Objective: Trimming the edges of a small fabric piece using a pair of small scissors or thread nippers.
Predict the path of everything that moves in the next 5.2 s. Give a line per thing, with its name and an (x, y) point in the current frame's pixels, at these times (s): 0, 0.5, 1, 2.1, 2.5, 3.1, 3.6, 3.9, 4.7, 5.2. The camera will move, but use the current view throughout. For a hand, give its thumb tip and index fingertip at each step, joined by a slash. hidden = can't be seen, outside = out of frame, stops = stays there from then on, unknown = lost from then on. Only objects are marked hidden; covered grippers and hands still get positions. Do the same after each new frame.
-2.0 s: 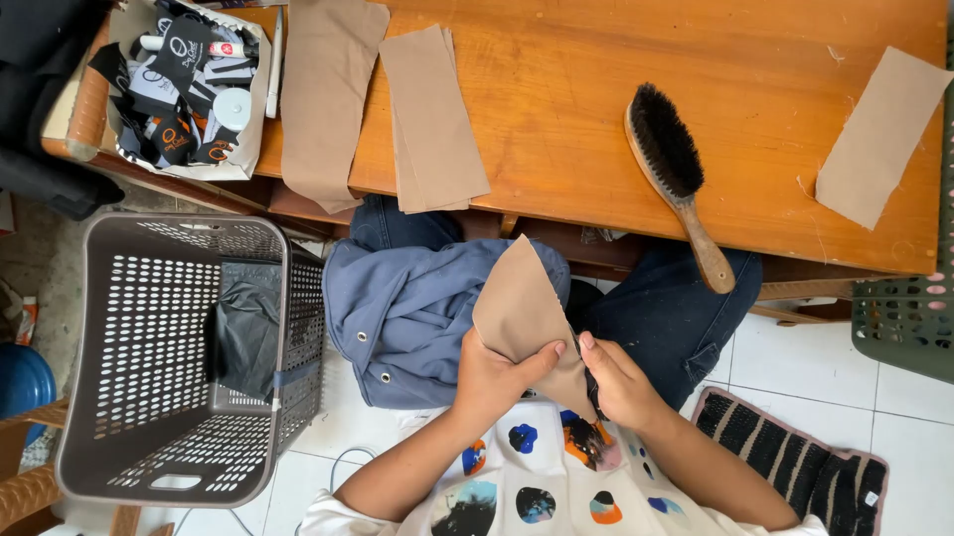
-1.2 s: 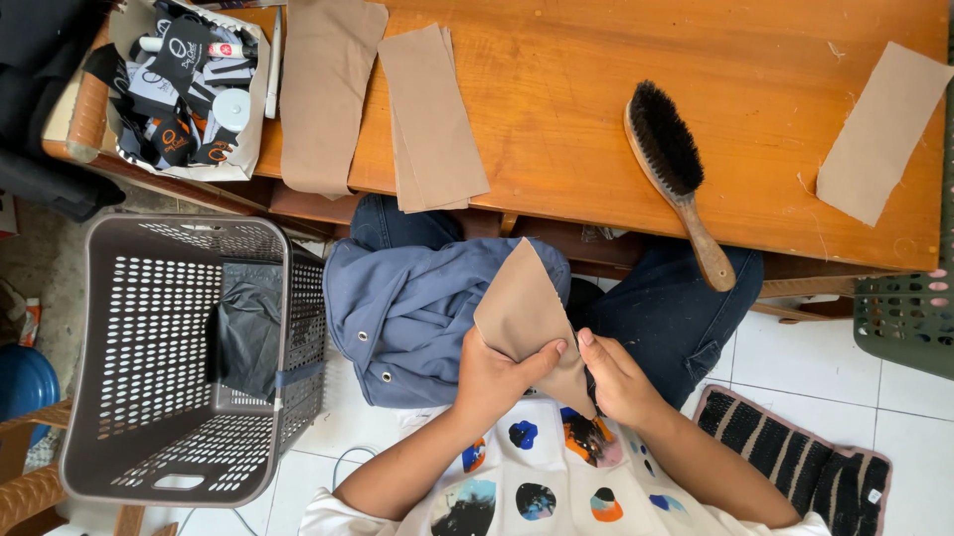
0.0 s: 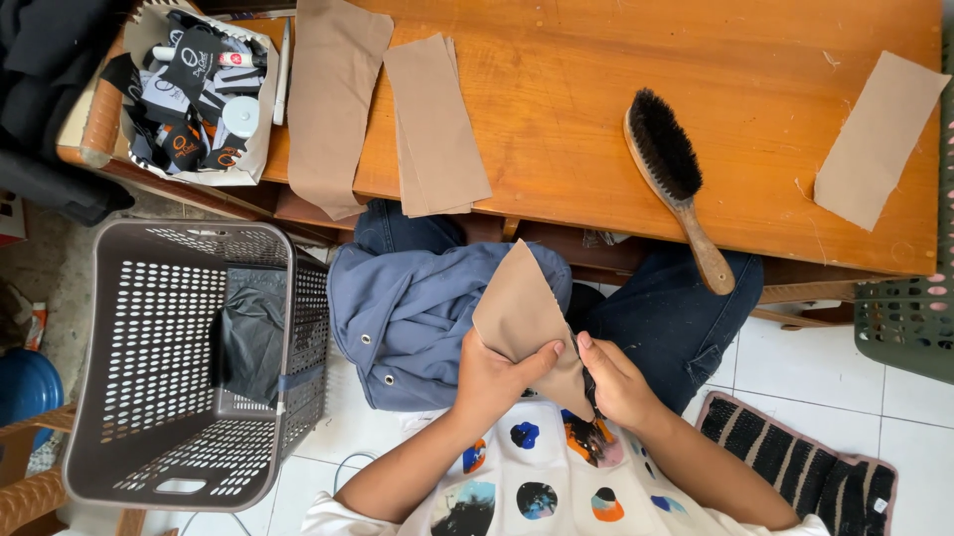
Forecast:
black thread nippers: (587, 381) (587, 382) (587, 381) (585, 375) (583, 374) (582, 372) (586, 354) (583, 353) (581, 370) (579, 371)
left hand: (559, 345)/(536, 315) (558, 346)/(533, 314) (561, 347)/(538, 319) (575, 351)/(549, 322) (574, 348)/(548, 320) (572, 347)/(548, 323) (552, 327)/(548, 323) (554, 341)/(543, 334) stops
right hand: (585, 342)/(562, 378) (581, 338)/(554, 375) (582, 336)/(556, 380) (577, 325)/(551, 378) (576, 326)/(541, 373) (574, 323)/(545, 375) (593, 324)/(576, 374) (590, 320)/(574, 367) (586, 342)/(553, 373) (588, 338)/(555, 373)

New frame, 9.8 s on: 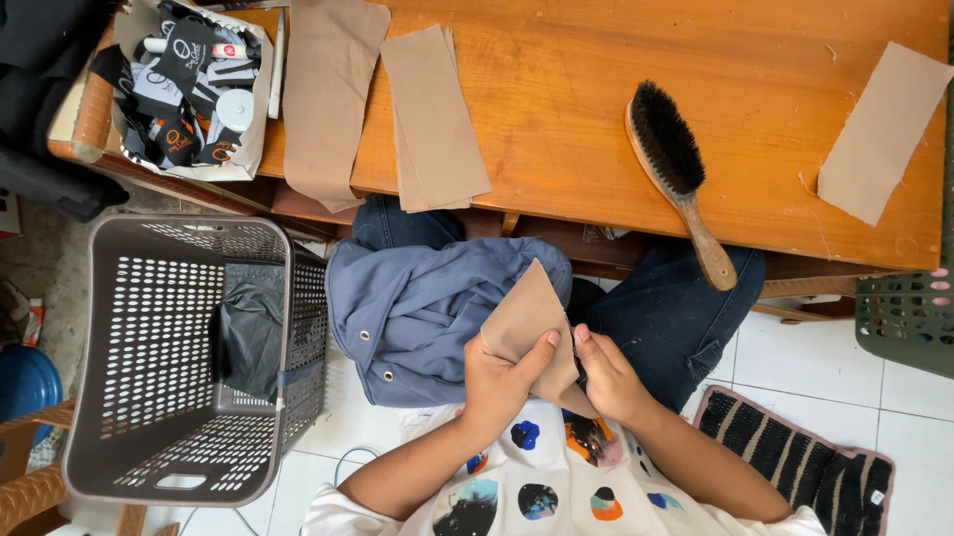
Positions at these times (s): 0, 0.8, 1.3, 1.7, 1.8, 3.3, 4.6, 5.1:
right hand: (583, 326)/(554, 370) (580, 326)/(562, 372) (578, 323)/(565, 375) (577, 324)/(564, 376) (578, 319)/(560, 376) (582, 322)/(576, 372) stops

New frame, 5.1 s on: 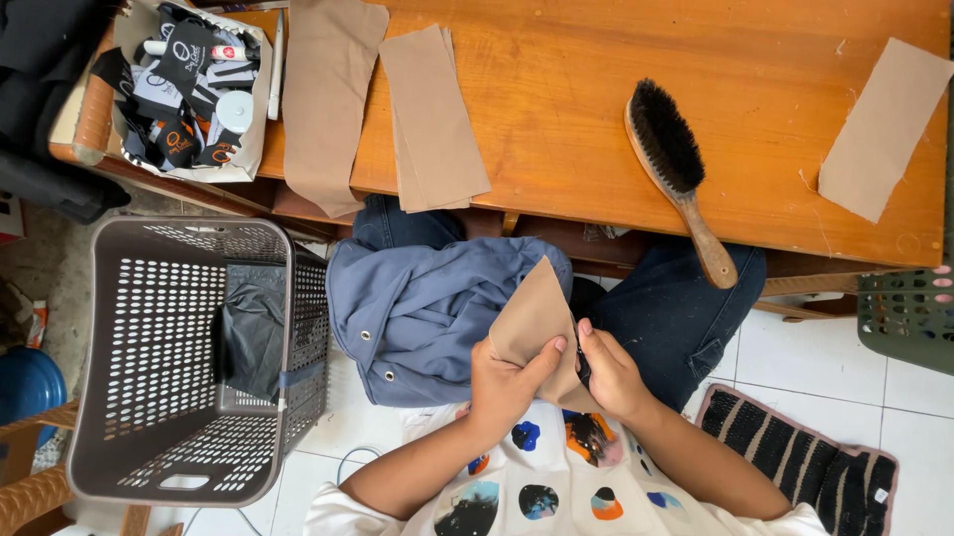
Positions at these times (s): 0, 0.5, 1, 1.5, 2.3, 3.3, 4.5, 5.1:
tan fabric piece: (540, 329) (540, 330) (540, 330) (540, 331) (540, 328) (540, 331) (526, 320) (512, 208)
black thread nippers: (583, 362) (580, 363) (580, 363) (580, 362) (583, 361) (581, 363) (592, 332) (633, 282)
left hand: (562, 343)/(549, 332) (562, 341)/(550, 332) (564, 342)/(551, 333) (564, 344)/(552, 333) (565, 346)/(552, 333) (567, 346)/(554, 333) (537, 317)/(540, 310) (494, 166)/(505, 152)
right hand: (584, 319)/(581, 369) (582, 317)/(579, 368) (585, 314)/(560, 364) (584, 313)/(557, 358) (591, 313)/(569, 360) (585, 310)/(551, 360) (617, 302)/(584, 349) (567, 287)/(609, 305)

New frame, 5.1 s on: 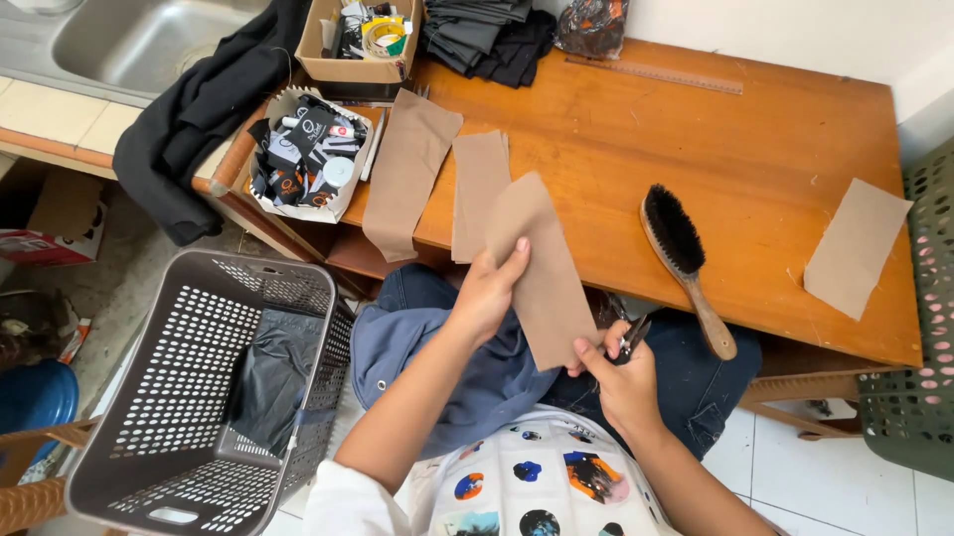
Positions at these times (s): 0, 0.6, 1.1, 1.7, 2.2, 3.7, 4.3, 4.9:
tan fabric piece: (538, 271) (556, 274) (557, 275) (559, 276) (562, 276) (558, 283) (580, 322) (584, 348)
black thread nippers: (630, 338) (612, 341) (612, 356) (613, 368) (634, 353) (626, 348) (665, 359) (675, 359)
left hand: (530, 236)/(535, 232) (541, 324)/(540, 309) (537, 341)/(545, 326) (576, 334)/(581, 332) (578, 330)/(583, 329) (572, 330)/(582, 340) (570, 326)/(566, 358) (624, 372)/(644, 330)
right hand: (577, 339)/(612, 356) (571, 342)/(597, 356) (584, 368)/(603, 372) (596, 371)/(588, 372) (617, 348)/(599, 348) (598, 352)/(598, 349) (636, 367)/(630, 361) (650, 349)/(636, 359)

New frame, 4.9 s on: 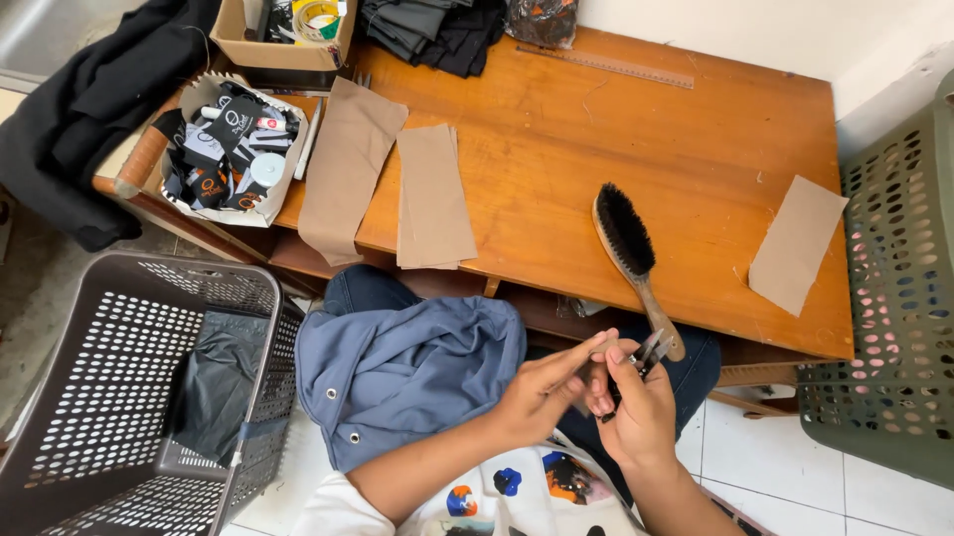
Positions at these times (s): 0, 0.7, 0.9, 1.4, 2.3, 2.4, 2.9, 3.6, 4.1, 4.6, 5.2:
tan fabric piece: (544, 347) (547, 390) (544, 390) (537, 392) (549, 409) (550, 410) (550, 411) (556, 424) (554, 434) stops
black thread nippers: (638, 362) (625, 368) (625, 363) (619, 368) (613, 364) (601, 377) (609, 354) (609, 359) (634, 339) (600, 374) (592, 363)
left hand: (583, 380)/(605, 334) (568, 388)/(563, 390) (560, 387)/(559, 383) (557, 389)/(556, 380) (562, 419)/(557, 411) (565, 421)/(560, 413) (565, 422)/(557, 416) (566, 395)/(551, 423) (563, 403)/(546, 430) (565, 408)/(574, 417) (557, 408)/(560, 425)
right hand: (612, 350)/(597, 360) (580, 371)/(585, 377) (581, 369)/(583, 369) (585, 374)/(583, 376) (581, 364)/(573, 370) (561, 387)/(559, 380) (577, 357)/(570, 359) (579, 358)/(575, 360) (610, 332)/(600, 335) (568, 378)/(559, 380) (571, 364)/(571, 383)

